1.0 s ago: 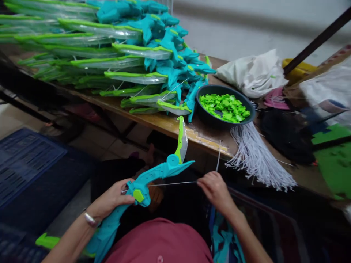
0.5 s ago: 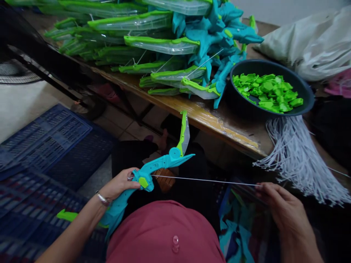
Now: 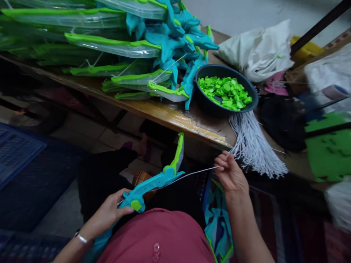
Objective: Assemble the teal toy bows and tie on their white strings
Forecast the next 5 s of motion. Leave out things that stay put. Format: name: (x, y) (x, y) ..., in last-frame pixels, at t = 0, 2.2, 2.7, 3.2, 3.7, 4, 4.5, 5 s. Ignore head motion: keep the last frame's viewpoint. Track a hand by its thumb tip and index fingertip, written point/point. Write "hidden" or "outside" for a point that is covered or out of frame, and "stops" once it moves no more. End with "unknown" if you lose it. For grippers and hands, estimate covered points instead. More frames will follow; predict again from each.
teal and green toy bow: (133, 201) (149, 204) (151, 197) (153, 188) (160, 187) (167, 190) (160, 191) (159, 190)
white string: (195, 173) hidden hidden (196, 159) (191, 173) (194, 182) (189, 181) (188, 181)
left hand: (136, 208)/(135, 200) (152, 214)/(154, 201) (50, 215)/(29, 211) (75, 191)/(85, 194) (64, 214)/(74, 215) (83, 225)/(81, 231) (87, 213)/(86, 218) (83, 221)/(83, 220)

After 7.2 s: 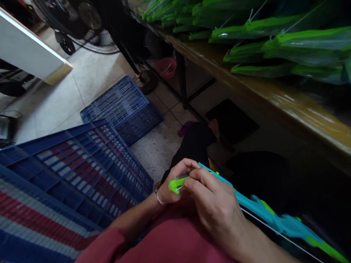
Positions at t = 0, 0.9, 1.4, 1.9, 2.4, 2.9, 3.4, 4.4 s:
teal and green toy bow: (263, 212) (267, 207) (269, 204) (275, 206) (283, 209) (289, 211) (295, 215) (295, 217)
white string: (269, 227) (268, 230) (272, 206) (325, 206) (283, 178) (302, 185) (301, 189) (304, 191)
right hand: (194, 187)/(182, 190) (186, 189)/(178, 197) (180, 186)/(175, 185) (221, 143)/(210, 148) (225, 138)/(223, 144) (204, 157)/(204, 161) (201, 158)/(208, 163) (210, 162)/(206, 166)

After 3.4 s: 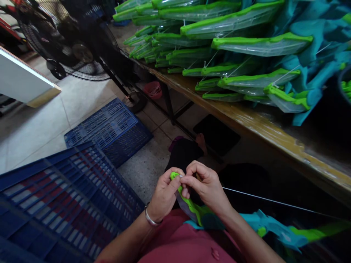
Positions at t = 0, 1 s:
right hand: (181, 177)/(189, 182) (189, 180)/(185, 185)

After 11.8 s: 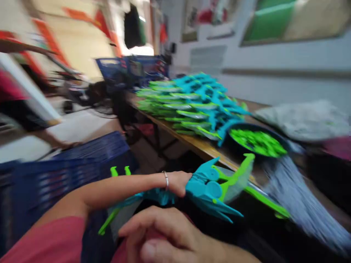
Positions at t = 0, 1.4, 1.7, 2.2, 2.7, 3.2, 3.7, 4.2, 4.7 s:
teal and green toy bow: (175, 188) (180, 201) (179, 199) (182, 173) (190, 192) (196, 188) (197, 176) (199, 177) (204, 178)
bunch of teal toy bows: (162, 197) (177, 196) (187, 181) stops
small green plastic cap: hidden hidden hidden hidden hidden hidden (215, 155) (209, 173) (209, 175)
left hand: (183, 198)/(194, 188) (173, 194)/(180, 189) (174, 186)/(178, 191) (181, 163)/(183, 162) (194, 183)/(197, 188) (197, 179)/(202, 182) (195, 166)/(200, 168) (195, 172)/(200, 168) (200, 173)/(204, 167)
right hand: (149, 259)/(114, 246) (211, 229)/(213, 214) (215, 225)/(217, 210) (207, 203)/(215, 191) (252, 144)/(252, 145) (255, 143)/(256, 143) (215, 153)/(215, 154) (212, 174)/(209, 173) (211, 179)/(210, 173)

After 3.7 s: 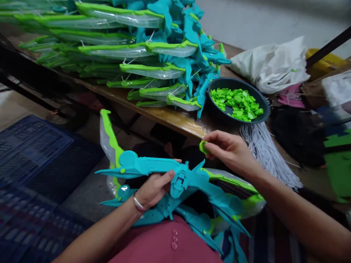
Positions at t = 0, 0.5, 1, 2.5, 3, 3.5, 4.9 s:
teal and green toy bow: (180, 178) (183, 178) (190, 178) (194, 172) (196, 179) (195, 186) (184, 201)
small green plastic cap: (203, 148) (198, 176) (197, 175) (197, 178) (197, 188) (195, 196) (189, 195)
left hand: (176, 169)/(181, 159) (176, 176)/(181, 162) (184, 175)/(186, 157) (198, 185)/(189, 157) (194, 193)/(192, 164) (198, 203)/(198, 173) (177, 206)/(188, 183)
right hand: (203, 145)/(203, 144) (202, 176)/(197, 177) (200, 179)/(197, 173) (203, 187)/(197, 174) (198, 186)/(193, 161) (201, 199)/(200, 169) (204, 223)/(195, 208)

